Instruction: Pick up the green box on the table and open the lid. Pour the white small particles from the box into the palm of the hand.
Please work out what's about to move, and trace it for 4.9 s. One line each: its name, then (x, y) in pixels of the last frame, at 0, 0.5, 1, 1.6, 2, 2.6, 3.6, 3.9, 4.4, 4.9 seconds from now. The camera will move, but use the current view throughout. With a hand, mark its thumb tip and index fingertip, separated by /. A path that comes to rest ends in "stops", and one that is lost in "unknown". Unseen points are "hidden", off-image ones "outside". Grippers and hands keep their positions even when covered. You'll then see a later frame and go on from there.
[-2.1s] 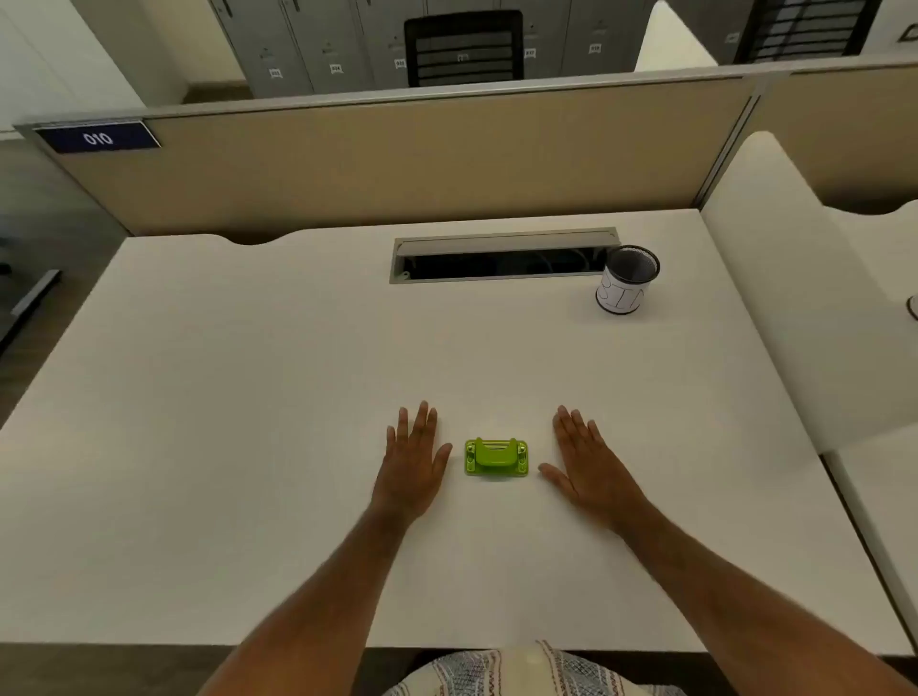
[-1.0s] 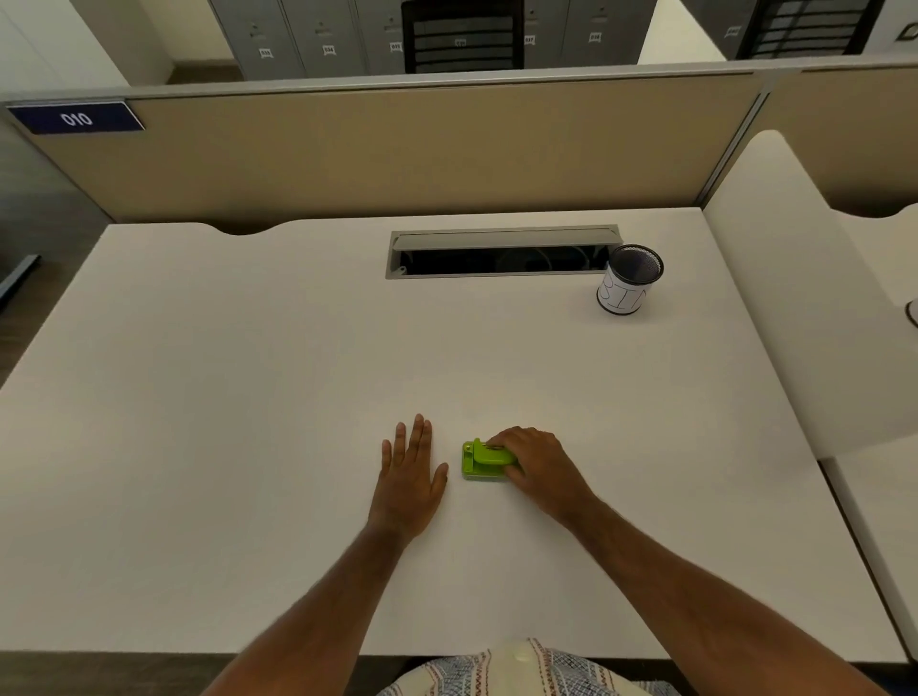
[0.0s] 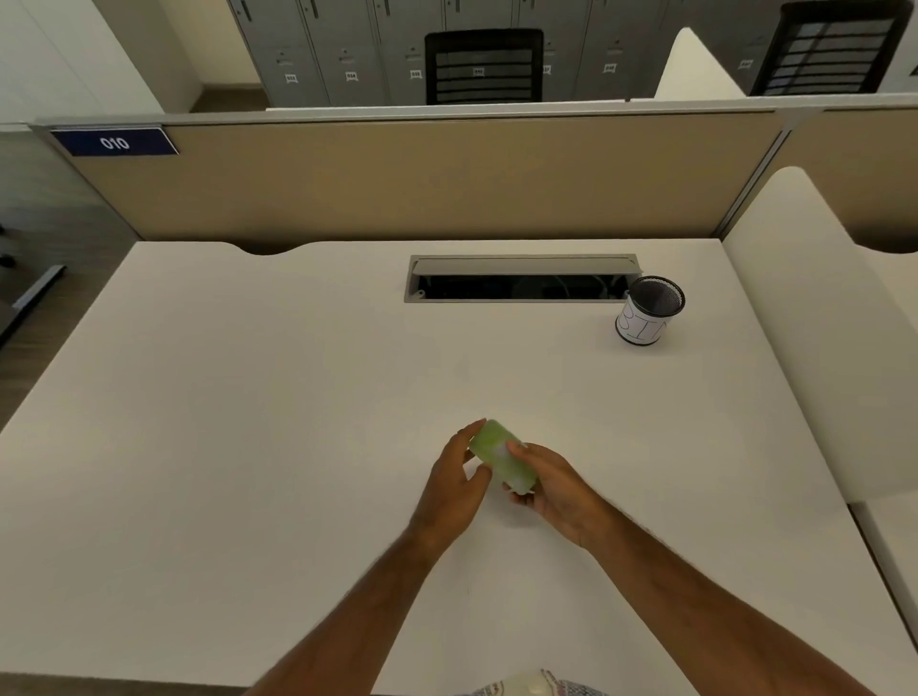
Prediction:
clear plastic lid: (503, 455) (517, 452) (516, 455) (507, 446) (506, 451) (508, 446) (570, 422) (572, 448) (564, 469) (561, 475)
left hand: (485, 464)/(482, 421) (493, 467)/(489, 421) (511, 473)/(506, 437) (500, 464)/(502, 441) (502, 468)/(507, 448) (512, 464)/(509, 444) (501, 466)/(502, 440) (496, 464)/(497, 438) stops
right hand: (509, 442)/(496, 451) (517, 433)/(513, 450) (513, 431)/(506, 457) (479, 460)/(481, 417) (484, 469)/(483, 430) (485, 459)/(491, 432) (596, 383)/(552, 386) (578, 413)/(559, 418) (563, 454)/(559, 443) (571, 459)/(567, 444)

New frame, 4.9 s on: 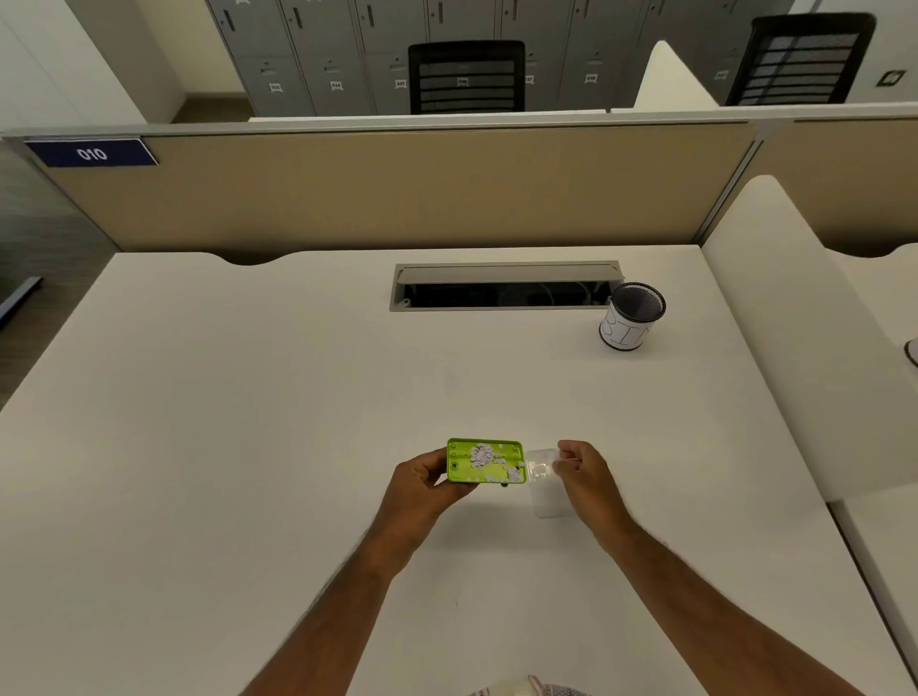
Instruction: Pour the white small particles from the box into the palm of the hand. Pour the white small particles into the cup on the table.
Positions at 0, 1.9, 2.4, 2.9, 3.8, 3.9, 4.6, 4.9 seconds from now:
green hole punch box: (486, 461) (539, 482) (541, 472) (531, 456) (480, 408) (477, 404) (492, 371) (493, 369)
small white paper particles: (485, 458) hidden hidden hidden (544, 441) (554, 431) (651, 310) (663, 289)
left hand: (475, 474)/(478, 449) (509, 533)/(533, 498) (517, 488)/(536, 470) (511, 463)/(533, 449) (474, 423)/(471, 401) (471, 419)/(468, 398) (484, 385)/(482, 367) (485, 382)/(482, 364)
right hand: (558, 466)/(553, 450) (508, 462)/(498, 454) unknown

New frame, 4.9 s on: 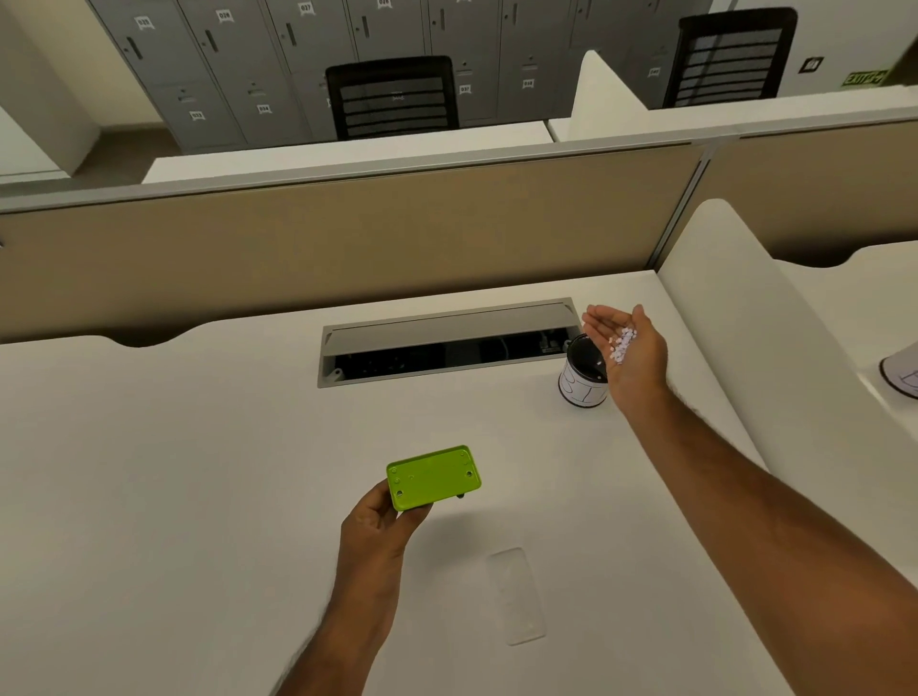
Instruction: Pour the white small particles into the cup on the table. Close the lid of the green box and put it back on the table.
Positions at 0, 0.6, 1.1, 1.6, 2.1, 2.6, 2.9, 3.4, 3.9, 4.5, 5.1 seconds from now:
green hole punch box: (433, 478) (430, 476) (427, 484) (428, 487) (428, 495) (422, 536) (419, 571) (417, 608) (417, 652) (436, 677) (424, 689)
clear plastic lid: (516, 596) (516, 596) (516, 596) (516, 596) (516, 596) (516, 596) (516, 596) (508, 578) (506, 578) (435, 627) (415, 656)
small white paper particles: (622, 343) (620, 349) (593, 373) (593, 373) hidden hidden hidden hidden hidden hidden hidden
left hand: (425, 498)/(419, 472) (422, 495)/(417, 471) (418, 505)/(416, 479) (419, 507)/(416, 483) (420, 515)/(416, 491) (414, 562)/(411, 531) (411, 599)/(409, 566) (408, 634)/(407, 601) (408, 679)/(405, 644) (424, 694)/(421, 668) outside/(428, 675)
right hand: (633, 309)/(593, 314) (634, 303)/(589, 305) (625, 295)/(598, 296) (656, 280)/(621, 287) (679, 296)/(615, 296) (586, 389)/(566, 395) (537, 497)/(542, 510) (488, 604)/(528, 577) (511, 578)/(520, 599) (446, 640)/(419, 619) (433, 695)/(409, 646)

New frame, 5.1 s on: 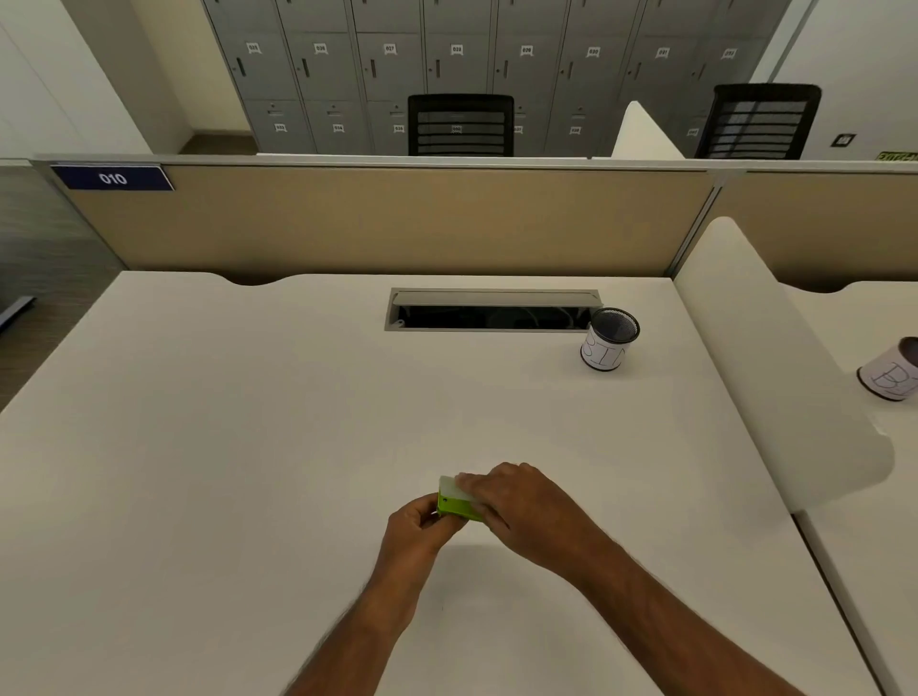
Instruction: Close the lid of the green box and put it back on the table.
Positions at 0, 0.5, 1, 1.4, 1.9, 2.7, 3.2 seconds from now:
green hole punch box: (466, 502) (456, 495) (477, 500) (479, 502) (484, 488) (479, 499) (478, 503)
left hand: (466, 510)/(468, 499) (461, 507)/(465, 493) (478, 514)/(462, 472) (469, 506)/(464, 482) (468, 489)/(462, 477) (469, 499)/(458, 490) (469, 503)/(450, 493)
right hand: (475, 497)/(458, 474) (495, 535)/(461, 488) (509, 518)/(477, 485) (493, 481)/(479, 477) (500, 486)/(501, 481) (487, 511)/(501, 495) (487, 517)/(503, 492)

